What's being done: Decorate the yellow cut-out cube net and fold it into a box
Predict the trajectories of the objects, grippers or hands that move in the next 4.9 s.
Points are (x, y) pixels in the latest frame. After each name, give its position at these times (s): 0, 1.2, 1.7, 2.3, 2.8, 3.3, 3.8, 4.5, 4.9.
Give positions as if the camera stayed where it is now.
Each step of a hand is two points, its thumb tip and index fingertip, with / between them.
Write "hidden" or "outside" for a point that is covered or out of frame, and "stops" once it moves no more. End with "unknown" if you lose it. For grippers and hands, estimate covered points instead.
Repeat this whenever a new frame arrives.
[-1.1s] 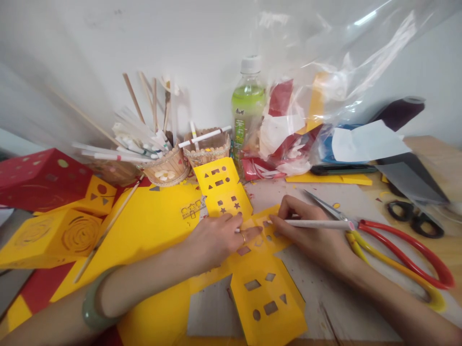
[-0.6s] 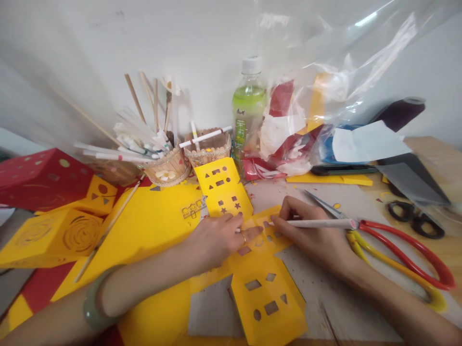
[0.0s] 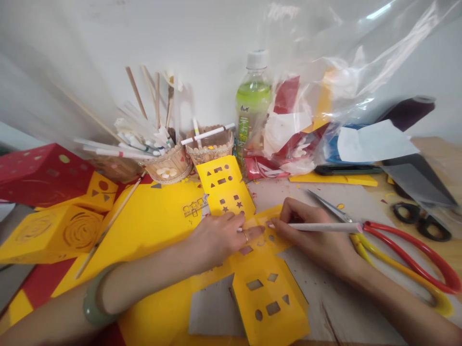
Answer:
white pen with pink accents: (316, 227) (318, 222) (335, 214) (343, 219) (340, 223) stops
left hand: (248, 243)/(263, 226) (248, 243)/(263, 226) (248, 243)/(263, 226) (243, 241)/(263, 226) stops
right hand: (276, 219)/(290, 227) (278, 217)/(292, 226) (290, 209)/(306, 219) (302, 219)/(319, 226) (300, 221)/(316, 227) (303, 221)/(317, 226) stops

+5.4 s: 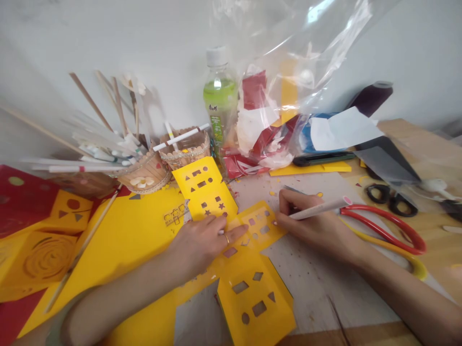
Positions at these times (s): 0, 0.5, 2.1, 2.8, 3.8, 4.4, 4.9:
yellow cut-out cube net: (233, 249) (233, 249) (223, 245) (220, 252) hidden hidden (245, 253)
white pen with pink accents: (313, 211) (312, 211) (333, 228) (407, 258) (331, 227) (321, 257) outside
left hand: (226, 241)/(245, 226) (226, 241)/(245, 225) (187, 181)/(184, 190) (148, 237)/(165, 225) unknown
right hand: (281, 214)/(292, 219) (280, 215)/(291, 219) (272, 214)/(278, 209) (299, 213)/(312, 204) (278, 217)/(268, 228) (274, 262)/(284, 277) (312, 243)/(345, 240)

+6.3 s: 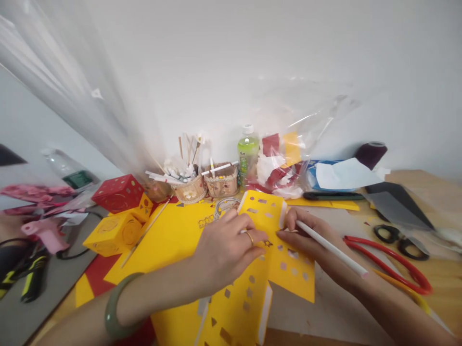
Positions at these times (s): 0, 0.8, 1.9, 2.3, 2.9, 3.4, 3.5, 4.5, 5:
yellow cut-out cube net: (256, 253) (257, 246) (248, 230) (246, 226) (254, 242) (250, 231) (249, 226) (246, 221) (246, 221)
white pen with pink accents: (329, 247) (329, 240) (360, 215) (325, 226) (330, 219) (301, 260) (307, 260) (302, 262) (302, 260)
left hand: (263, 247)/(265, 241) (252, 240)/(249, 245) unknown
right hand: (278, 231)/(296, 234) (279, 224)/(296, 229) (324, 188)/(300, 196) (284, 213)/(287, 215) (293, 205)/(292, 210) (263, 259)/(277, 262) (270, 260)/(285, 263) (267, 254)/(281, 261) (266, 253)/(283, 261)

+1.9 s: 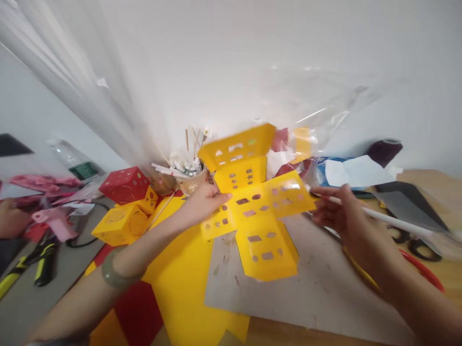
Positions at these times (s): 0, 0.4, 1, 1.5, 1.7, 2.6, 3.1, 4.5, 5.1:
yellow cut-out cube net: (254, 225) (251, 221) (260, 237) (256, 227) (254, 222) (252, 217) stops
white pen with pink accents: (375, 214) (338, 224) (343, 217) (311, 257) (316, 257) (310, 259) (310, 257) stops
right hand: (338, 185)/(310, 193) (294, 209)/(296, 212) (303, 202)/(302, 207) (271, 255)/(285, 259) (277, 256)/(293, 259) (274, 250)/(288, 257) stops

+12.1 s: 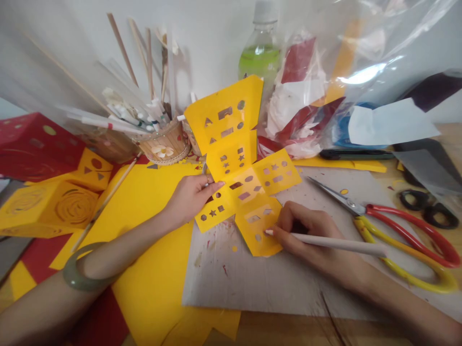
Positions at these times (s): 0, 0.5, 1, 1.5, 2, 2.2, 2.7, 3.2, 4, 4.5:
yellow cut-out cube net: (245, 187) (245, 187) (247, 187) (265, 225) (285, 291) (284, 292) (289, 289) (286, 265) stops
white pen with pink accents: (327, 242) (360, 217) (405, 199) outside (315, 191) (306, 189) (332, 212) (318, 205) (323, 212) (324, 212)
left hand: (223, 184)/(212, 197) (222, 184)/(211, 197) (224, 181)/(221, 191) (243, 211)/(240, 222) (259, 265)/(245, 285) (256, 268)/(239, 278) (242, 243)/(253, 238) (236, 234)/(251, 226) stops
right hand: (276, 228)/(293, 238) (294, 203)/(319, 218) (351, 169)/(357, 200) (456, 146)/(448, 188) (272, 190)/(289, 198) (269, 195)/(281, 197) (281, 212)/(299, 216) (277, 204)/(293, 209) (278, 208)/(297, 217) (279, 209)/(297, 217)

